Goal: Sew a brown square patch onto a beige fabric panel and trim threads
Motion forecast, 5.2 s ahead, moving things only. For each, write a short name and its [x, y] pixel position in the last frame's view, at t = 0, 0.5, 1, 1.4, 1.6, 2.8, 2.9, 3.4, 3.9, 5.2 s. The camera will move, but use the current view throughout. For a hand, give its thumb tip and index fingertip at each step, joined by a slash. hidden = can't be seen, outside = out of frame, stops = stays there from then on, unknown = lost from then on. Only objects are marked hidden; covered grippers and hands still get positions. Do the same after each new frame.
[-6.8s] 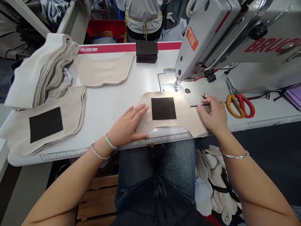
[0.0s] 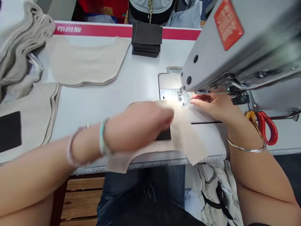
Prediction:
beige fabric panel: [173, 136] [168, 136] [176, 131] [174, 126] [173, 122] [172, 121] [172, 121] [173, 121] [169, 120] [170, 118]
brown square patch: [164, 134] [153, 123] [164, 122] [165, 120] [165, 116] [166, 114] [165, 114] [166, 114] [162, 112] [163, 112]
left hand: [160, 124]/[163, 128] [156, 142]/[164, 118] [172, 139]/[179, 112] [171, 134]/[176, 107] [171, 130]/[177, 103] [171, 126]/[176, 102] [172, 126]/[176, 102] [172, 127]/[176, 102] [170, 136]/[177, 130] [142, 158]/[149, 139]
right hand: [191, 100]/[191, 99] [194, 113]/[197, 114] [187, 129]/[181, 123] [185, 126]/[182, 118] [185, 127]/[182, 114] [185, 127]/[182, 110] [184, 127]/[182, 111] [185, 127]/[182, 112] [187, 129]/[184, 113] [196, 143]/[191, 135]

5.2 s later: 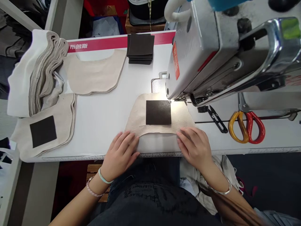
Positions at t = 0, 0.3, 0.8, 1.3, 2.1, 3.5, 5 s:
beige fabric panel: [159, 119] [159, 119] [158, 118] [158, 117] [158, 116] [158, 116] [158, 110]
brown square patch: [159, 112] [159, 112] [158, 112] [158, 112] [158, 111] [158, 111] [158, 104]
left hand: [137, 150]/[141, 136] [140, 148]/[144, 134] [168, 145]/[167, 125] [169, 142]/[169, 125] [168, 142]/[168, 124] [169, 140]/[169, 124] [171, 136]/[169, 118]
right hand: [181, 140]/[176, 133] [177, 141]/[173, 133] [172, 134]/[171, 125] [172, 132]/[171, 124] [172, 132]/[171, 124] [172, 130]/[170, 124] [170, 125]/[172, 119]

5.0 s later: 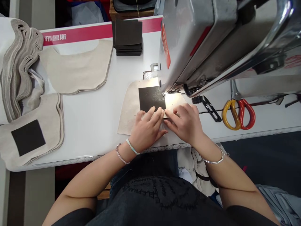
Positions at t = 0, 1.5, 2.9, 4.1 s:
beige fabric panel: [152, 104] [151, 98] stops
brown square patch: [152, 99] [151, 92] stops
left hand: [167, 129]/[164, 112] [167, 124]/[164, 106] [151, 121]/[156, 114] [163, 125]/[162, 111]
right hand: [166, 118]/[167, 112] [164, 115]/[166, 107] [176, 107]/[169, 108] [173, 114]/[165, 110]

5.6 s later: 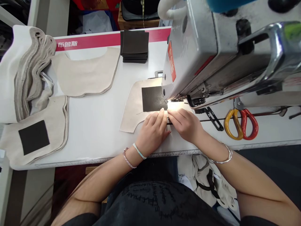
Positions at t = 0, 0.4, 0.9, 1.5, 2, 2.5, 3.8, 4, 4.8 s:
beige fabric panel: [154, 104] [154, 103] [154, 101] [154, 102] [154, 101] [153, 101] [152, 97] stops
brown square patch: [154, 99] [154, 98] [154, 96] [154, 97] [154, 96] [154, 96] [153, 93] [153, 92] [153, 91]
left hand: [170, 129]/[167, 114] [170, 129]/[166, 113] [171, 129]/[166, 111] [169, 129]/[165, 115] [171, 128]/[166, 114] [171, 129]/[167, 111] [172, 131]/[166, 110] [173, 130]/[167, 109] [174, 130]/[167, 107]
right hand: [173, 118]/[166, 116] [173, 117]/[167, 116] [173, 115]/[167, 117] [173, 115]/[169, 119] [172, 115]/[169, 119] [172, 114]/[166, 114] [173, 111]/[167, 111] stops

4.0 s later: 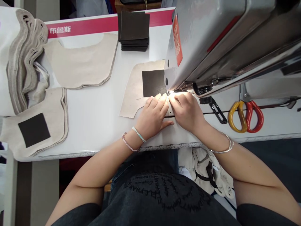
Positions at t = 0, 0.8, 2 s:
left hand: [175, 123]/[168, 102] [176, 123]/[168, 99] [153, 123]/[149, 103]

